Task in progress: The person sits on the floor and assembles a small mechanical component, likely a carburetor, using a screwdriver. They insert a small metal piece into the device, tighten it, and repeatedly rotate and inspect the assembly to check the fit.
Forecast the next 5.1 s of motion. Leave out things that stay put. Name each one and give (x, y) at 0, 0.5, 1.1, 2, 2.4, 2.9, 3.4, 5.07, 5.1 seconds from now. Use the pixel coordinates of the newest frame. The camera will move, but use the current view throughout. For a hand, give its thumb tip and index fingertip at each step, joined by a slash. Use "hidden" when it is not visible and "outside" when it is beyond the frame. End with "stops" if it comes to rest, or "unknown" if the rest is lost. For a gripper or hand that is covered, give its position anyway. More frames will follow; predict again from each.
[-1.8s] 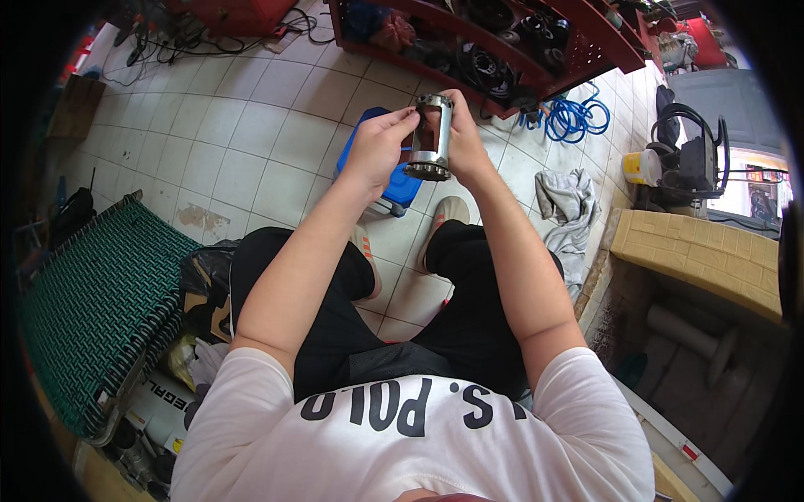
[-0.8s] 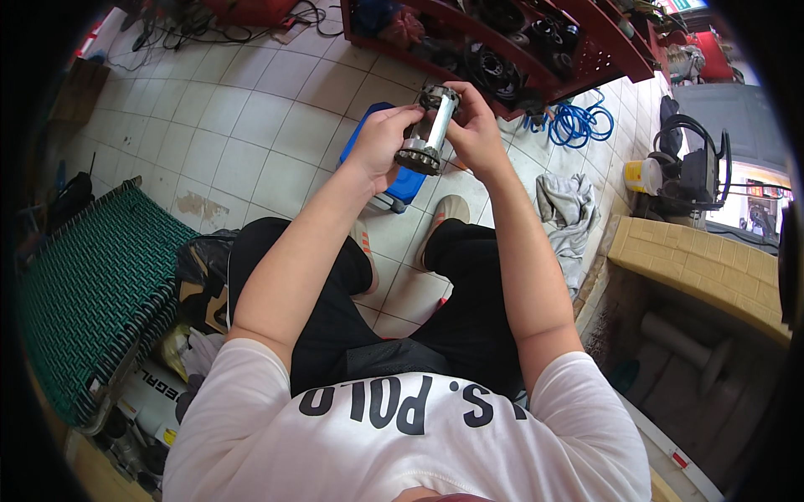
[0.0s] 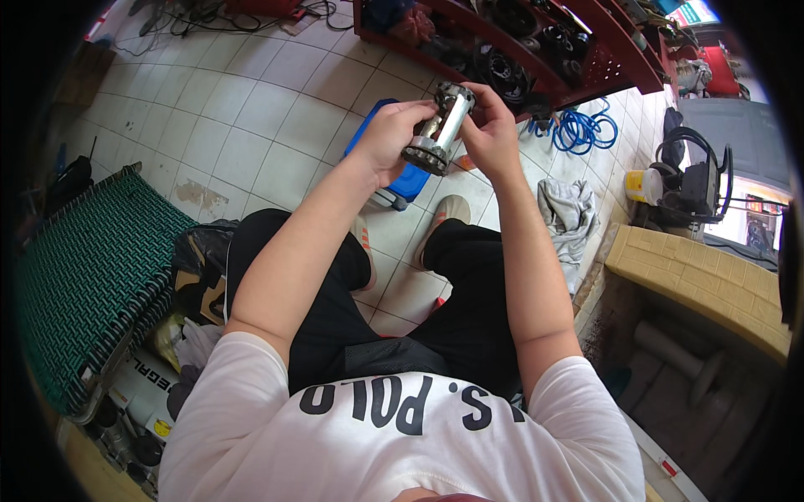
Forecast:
left hand: (431, 108)/(448, 111) (433, 110)/(448, 111) (432, 111)/(450, 112) (432, 111)/(452, 108) (432, 113)/(450, 107) (436, 113)/(455, 109) (436, 109)/(454, 103) (434, 106)/(451, 95) (434, 107)/(451, 95)

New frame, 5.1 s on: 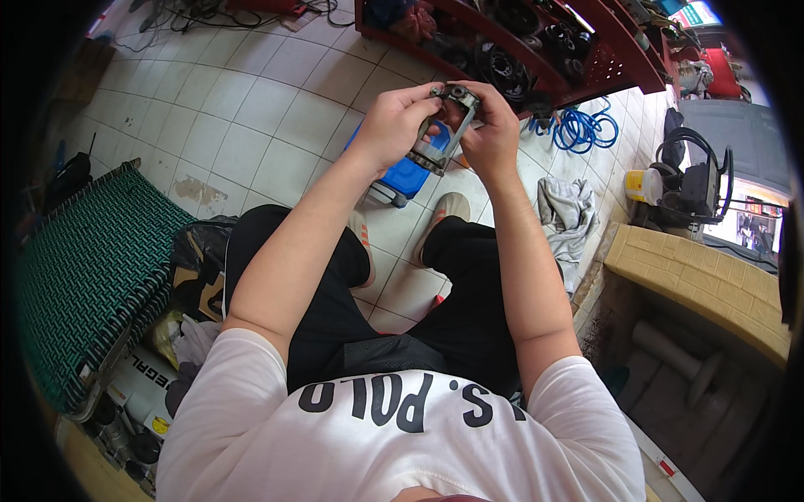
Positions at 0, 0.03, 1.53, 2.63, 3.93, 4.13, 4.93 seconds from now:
left hand: (436, 103)/(453, 92) (437, 103)/(453, 91) (422, 88)/(437, 94) (424, 90)/(436, 88) (421, 87)/(420, 83) (422, 88)/(420, 83) (423, 93)/(429, 94)

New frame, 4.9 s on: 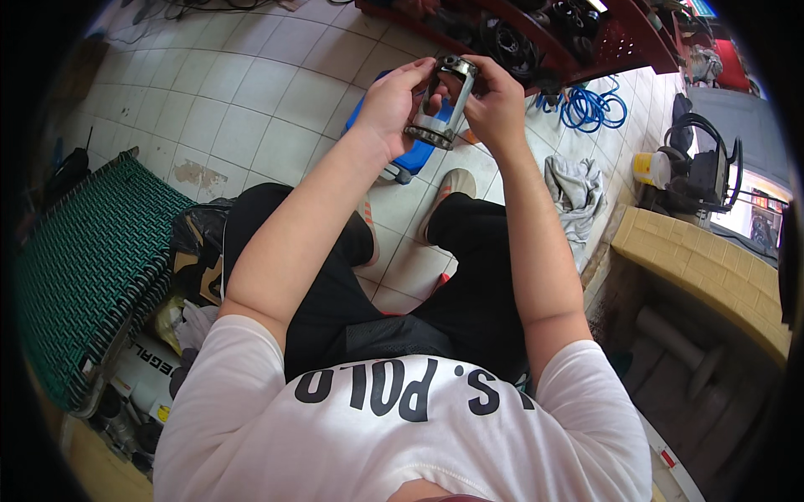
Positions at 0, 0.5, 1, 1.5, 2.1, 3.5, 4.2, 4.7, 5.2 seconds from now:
metal cylindrical cage with gear end: (442, 103) (434, 106) (432, 108) (438, 109) (443, 105) (456, 102) (443, 129) (443, 121) (426, 115)
left hand: (426, 63)/(434, 65) (421, 71)/(435, 76) (421, 76)/(432, 80) (426, 69)/(438, 65) (428, 56)/(432, 48) (434, 64)/(431, 60) (410, 110)/(404, 107) (409, 111)/(408, 106) (421, 73)/(431, 78)
right hand: (446, 81)/(457, 62) (448, 88)/(454, 68) (435, 91)/(443, 76) (441, 87)/(447, 72) (445, 76)/(452, 68) (447, 72)/(446, 69) (426, 109)/(429, 102) (427, 105)/(431, 107) (452, 98)/(451, 84)

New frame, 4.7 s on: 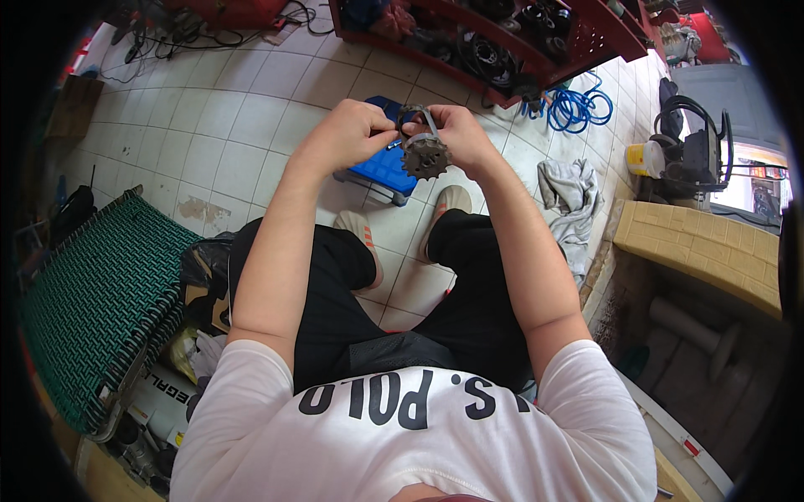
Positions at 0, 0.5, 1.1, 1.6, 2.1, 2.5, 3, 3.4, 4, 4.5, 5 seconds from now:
metal cylindrical cage with gear end: (422, 143) (406, 139) (358, 96) (343, 84) (360, 85) (384, 93) (401, 97) (397, 104) (358, 92) (304, 81) (330, 78)
small silver bolt: (394, 144) (394, 144) (394, 144) (387, 144) (407, 108) (422, 89) (433, 97) (425, 99) (324, 64) (225, 49) (258, 47)
left hand: (389, 137)/(388, 133) (395, 100)/(407, 103) (365, 61)/(364, 69) (328, 50)/(347, 58) (330, 48)/(359, 47) (382, 71)/(381, 58) (417, 96)/(399, 68) (422, 115)/(404, 81) (323, 50)/(375, 55) (243, 58)/(325, 16) (274, 52)/(351, 25)
right hand: (405, 129)/(411, 131) (428, 120)/(426, 106) (416, 138)/(426, 130) (385, 153)/(395, 141) (410, 115)/(417, 116) (429, 113)/(435, 109) (421, 116)/(430, 111) (416, 120)/(424, 100) (422, 125)/(423, 122) (396, 124)/(400, 117) (400, 102)/(405, 103)

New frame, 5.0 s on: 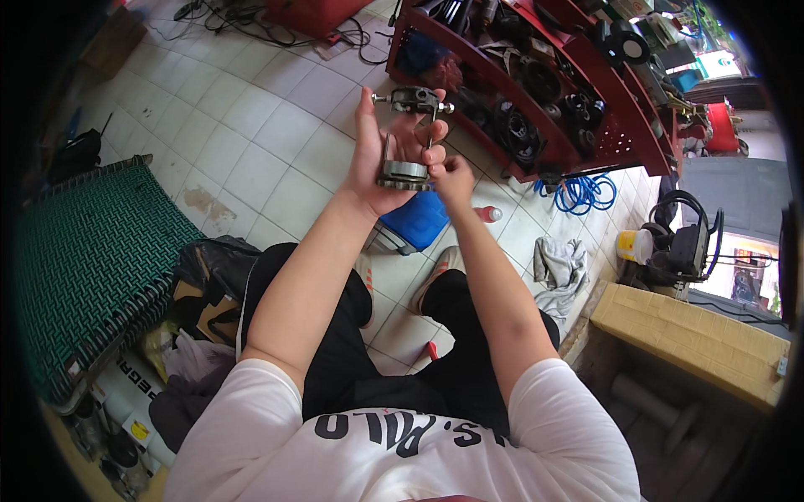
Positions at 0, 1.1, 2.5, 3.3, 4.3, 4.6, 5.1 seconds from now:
metal cylindrical cage with gear end: (408, 139) (454, 234) (458, 224) (461, 224) (456, 224) stops
small silver bolt: (381, 98) (463, 201) (474, 188) (470, 193) hidden hidden hidden
left hand: (362, 90)/(443, 94) (476, 175)/(484, 221) (475, 169)/(484, 213) (474, 178)/(470, 189) (467, 196)/(479, 210) stops
right hand: (438, 163)/(442, 164) (498, 223)/(488, 215) (493, 198)/(478, 193) (490, 199)/(480, 202) (489, 211)/(484, 209) (489, 212)/(480, 201) (490, 212)/(484, 200)

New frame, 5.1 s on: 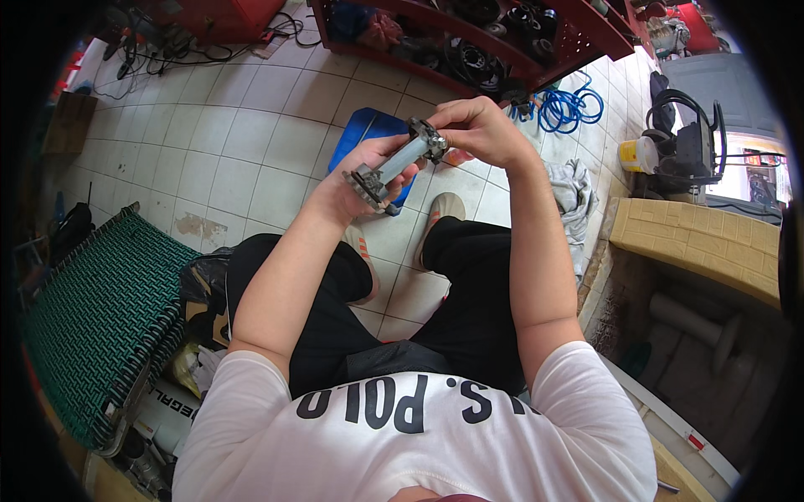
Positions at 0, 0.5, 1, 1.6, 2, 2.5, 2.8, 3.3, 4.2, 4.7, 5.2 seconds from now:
metal cylindrical cage with gear end: (396, 164) (406, 166) (414, 173) (416, 173) (419, 172) (415, 168) (414, 169) (415, 169) (413, 170) (413, 170) (409, 159)
left hand: (405, 134)/(424, 146) (409, 126)/(421, 140) (422, 132)/(418, 141) (424, 131)/(421, 141) (421, 125)/(423, 139) (416, 121)/(423, 135) (415, 121)/(422, 136) (416, 122)/(423, 136) (416, 125)/(418, 138) (417, 125)/(417, 137) (405, 113)/(409, 127)
right hand: (430, 140)/(421, 130) (433, 138)/(434, 139) (444, 143)/(448, 154) (442, 139)/(450, 155) (440, 131)/(449, 142) (442, 127)/(443, 133) (445, 133)/(432, 133) (445, 132)/(426, 133) (441, 134)/(422, 133) (436, 127)/(419, 135) (439, 115)/(424, 121)

